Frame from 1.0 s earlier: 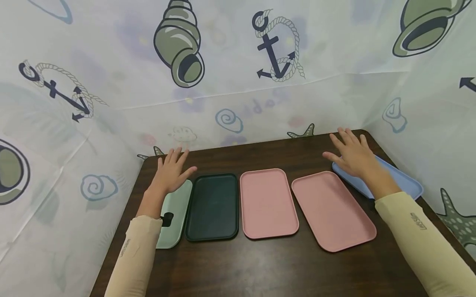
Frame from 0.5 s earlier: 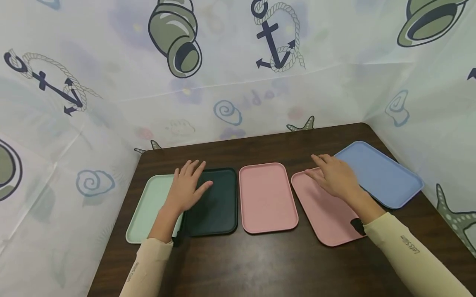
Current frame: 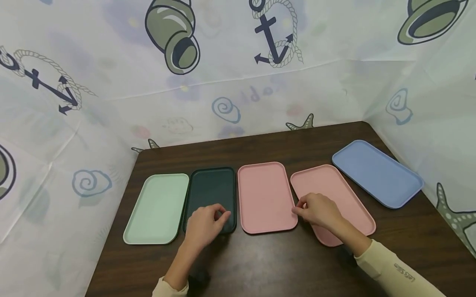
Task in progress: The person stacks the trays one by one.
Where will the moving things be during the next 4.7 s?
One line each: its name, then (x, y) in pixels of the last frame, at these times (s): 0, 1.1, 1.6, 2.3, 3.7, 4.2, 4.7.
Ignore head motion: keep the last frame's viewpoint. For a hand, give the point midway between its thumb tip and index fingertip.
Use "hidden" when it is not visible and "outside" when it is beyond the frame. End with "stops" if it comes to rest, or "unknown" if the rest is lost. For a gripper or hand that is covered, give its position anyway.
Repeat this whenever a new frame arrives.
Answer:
pink tray: (266, 197) (265, 197) (264, 190) (263, 174) stops
left hand: (223, 213) (239, 226) (237, 217) (237, 201) (238, 198) (276, 225) (305, 240)
right hand: (289, 210) (286, 217) (285, 206) (282, 193) (277, 193) (310, 202) (364, 219)

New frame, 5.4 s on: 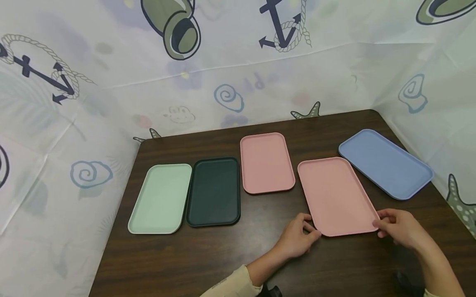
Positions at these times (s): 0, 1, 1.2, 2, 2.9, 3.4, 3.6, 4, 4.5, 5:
pink tray: (338, 196) (309, 196) (297, 198) (272, 191) (269, 174) (268, 168) (268, 166) (267, 164) stops
left hand: (311, 225) (279, 223) (268, 225) (242, 216) (239, 196) (240, 189) (239, 187) (239, 184) stops
right hand: (368, 218) (335, 222) (323, 222) (295, 211) (289, 193) (288, 184) (288, 182) (287, 180) stops

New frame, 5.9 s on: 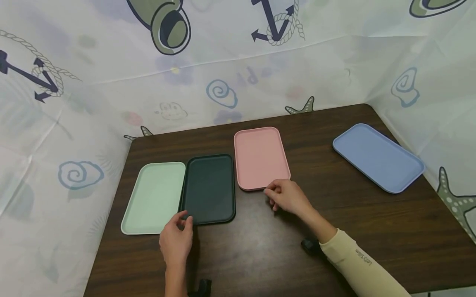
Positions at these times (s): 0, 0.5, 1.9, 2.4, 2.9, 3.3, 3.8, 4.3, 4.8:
dark green tray: (208, 189) (208, 189) (212, 199) (214, 196) (244, 194) (260, 195) (265, 187) (264, 180) (264, 172)
left hand: (184, 213) (177, 220) (180, 228) (186, 227) (214, 225) (229, 225) (234, 214) (234, 206) (234, 196)
right hand: (259, 192) (232, 201) (231, 206) (237, 204) (267, 206) (283, 210) (287, 201) (286, 193) (285, 184)

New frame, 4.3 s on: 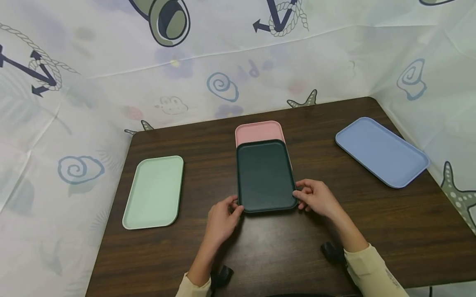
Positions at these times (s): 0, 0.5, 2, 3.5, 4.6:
dark green tray: (266, 176) (265, 167) (264, 155) stops
left hand: (235, 202) (236, 191) (234, 175) (235, 173) (233, 190)
right hand: (288, 189) (286, 179) (283, 163) (282, 162) (278, 166)

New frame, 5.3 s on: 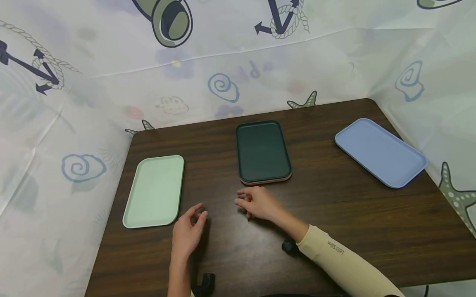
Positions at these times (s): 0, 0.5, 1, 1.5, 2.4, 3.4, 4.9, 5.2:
mint green tray: (154, 191) (154, 191) (154, 191) (154, 191) (160, 191) (165, 193) (216, 178) (236, 179)
left hand: (199, 208) (172, 216) (139, 218) (116, 222) (127, 222) (136, 222) (190, 212) (209, 212)
right hand: (229, 197) (208, 210) (193, 215) (183, 216) (179, 215) (187, 203) (244, 195) (265, 200)

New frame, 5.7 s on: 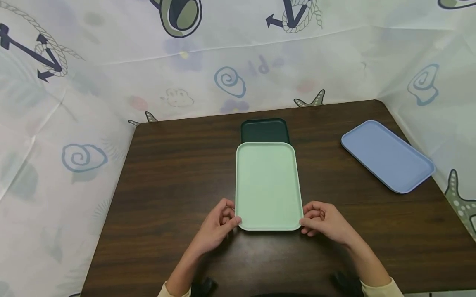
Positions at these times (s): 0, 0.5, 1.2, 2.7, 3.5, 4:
mint green tray: (268, 186) (272, 193) (272, 188) (269, 160) (268, 151) (269, 148)
left hand: (233, 214) (237, 221) (238, 215) (237, 184) (237, 173) (238, 168)
right hand: (295, 218) (299, 224) (298, 216) (291, 184) (289, 172) (289, 168)

